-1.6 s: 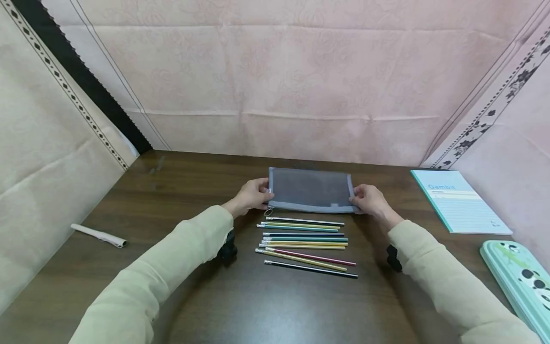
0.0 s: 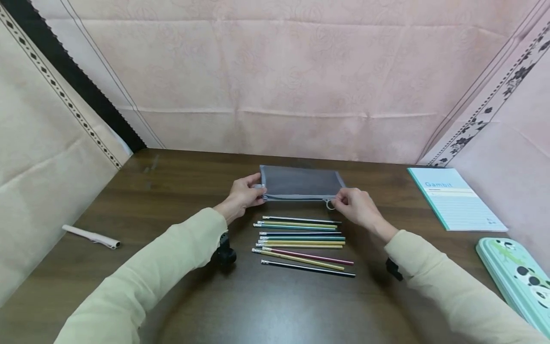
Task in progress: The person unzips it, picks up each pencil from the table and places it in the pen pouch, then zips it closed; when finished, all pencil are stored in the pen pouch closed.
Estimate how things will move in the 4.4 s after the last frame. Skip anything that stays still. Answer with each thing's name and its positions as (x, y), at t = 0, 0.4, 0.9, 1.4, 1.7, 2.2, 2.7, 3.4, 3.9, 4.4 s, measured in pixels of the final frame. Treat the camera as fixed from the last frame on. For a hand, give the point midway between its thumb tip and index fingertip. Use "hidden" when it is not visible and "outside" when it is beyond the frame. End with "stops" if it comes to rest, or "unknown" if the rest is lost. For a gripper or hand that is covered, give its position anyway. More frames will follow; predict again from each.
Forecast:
gray mesh pen pouch: (302, 183) (297, 186) (307, 192) (312, 194) (315, 189) (317, 190) (323, 191) (359, 199) (362, 202) (357, 203)
dark silver-striped pencil: (302, 220) (302, 220) (302, 220) (302, 220) (302, 220) (302, 220) (302, 220) (302, 220) (299, 218) (317, 199)
left hand: (261, 182) (253, 183) (262, 185) (259, 183) (276, 187) (311, 202) (325, 208) (296, 209) (284, 216) (311, 206)
right hand: (333, 205) (357, 207) (355, 201) (352, 198) (353, 196) (356, 199) (334, 202) (364, 192) (363, 195) (357, 195)

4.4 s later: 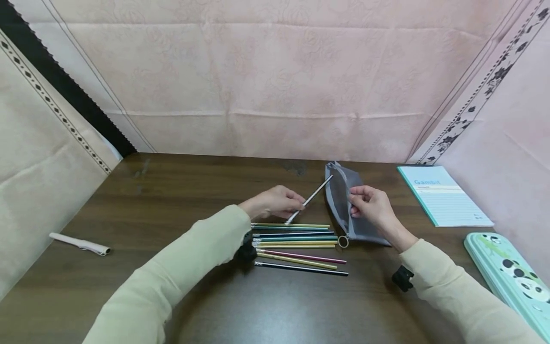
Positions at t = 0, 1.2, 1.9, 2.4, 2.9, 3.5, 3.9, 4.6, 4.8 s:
yellow pencil: (290, 225) (290, 225) (290, 225) (282, 211) (309, 199) (342, 205) hidden hidden hidden
left hand: (303, 207) (322, 204) (280, 223) (270, 215) (305, 205) (335, 205) (309, 212) (276, 228) (275, 227)

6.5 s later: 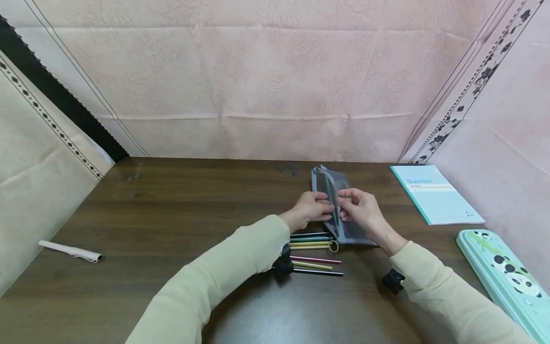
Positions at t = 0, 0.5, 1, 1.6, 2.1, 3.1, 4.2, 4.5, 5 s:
dark blue pencil: (307, 234) (307, 234) (287, 235) (279, 220) (317, 207) hidden hidden hidden hidden
teal pencil: (308, 239) (308, 239) (308, 239) (308, 239) (308, 239) (308, 239) (277, 232) (294, 215) (327, 210)
left hand: (329, 202) (306, 218) (281, 236) (274, 223) (316, 206) (293, 227) (272, 229) (293, 212) (326, 206)

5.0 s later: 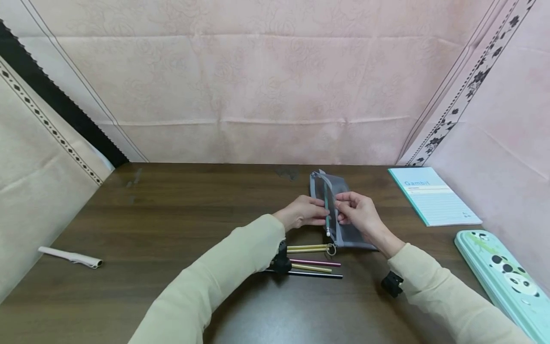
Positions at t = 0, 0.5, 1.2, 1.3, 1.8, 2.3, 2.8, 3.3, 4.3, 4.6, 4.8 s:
yellow pencil: (305, 247) (305, 247) (305, 247) (305, 247) (291, 248) (285, 239) (302, 215) (327, 210) hidden hidden hidden
yellow pencil: (305, 250) (305, 250) (305, 250) (305, 250) (305, 250) (305, 250) (305, 250) (305, 250) (305, 250) (305, 250) (287, 255)
left hand: (326, 208) (323, 208) (284, 242) (284, 243) (281, 245) (275, 238) (301, 214) (327, 205) (288, 246) (284, 250) (283, 251)

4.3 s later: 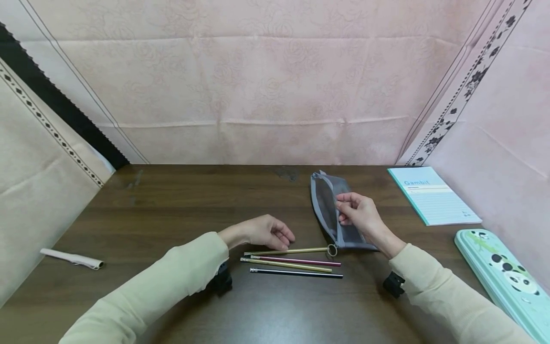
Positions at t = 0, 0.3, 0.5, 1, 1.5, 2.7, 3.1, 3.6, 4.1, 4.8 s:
yellow pencil: (286, 251) (286, 251) (286, 251) (279, 245) (300, 220) hidden hidden hidden hidden hidden
dark pink pencil: (296, 260) (296, 260) (296, 260) (296, 260) (296, 260) (296, 260) (296, 260) (296, 264) (291, 262) (289, 241)
left hand: (288, 246) (284, 250) (283, 251) (275, 245) (301, 219) (314, 232) (288, 257) (286, 258) (280, 255) (279, 239)

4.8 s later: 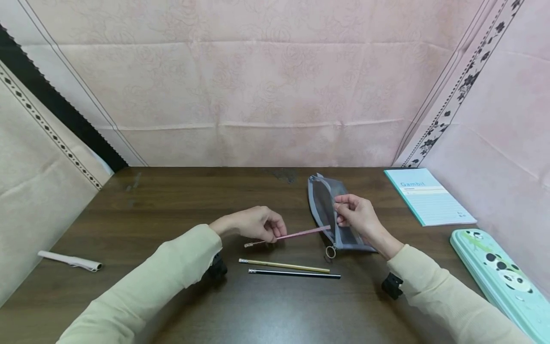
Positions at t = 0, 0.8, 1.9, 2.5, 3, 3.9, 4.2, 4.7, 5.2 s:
dark pink pencil: (288, 236) (325, 215) hidden hidden hidden hidden hidden hidden hidden
yellow pencil: (284, 266) (284, 266) (284, 266) (281, 262) (280, 235) (328, 214) (332, 206) hidden hidden
left hand: (277, 239) (323, 210) (282, 260) (276, 263) (281, 235) (326, 208) (328, 206) (320, 222) (286, 271)

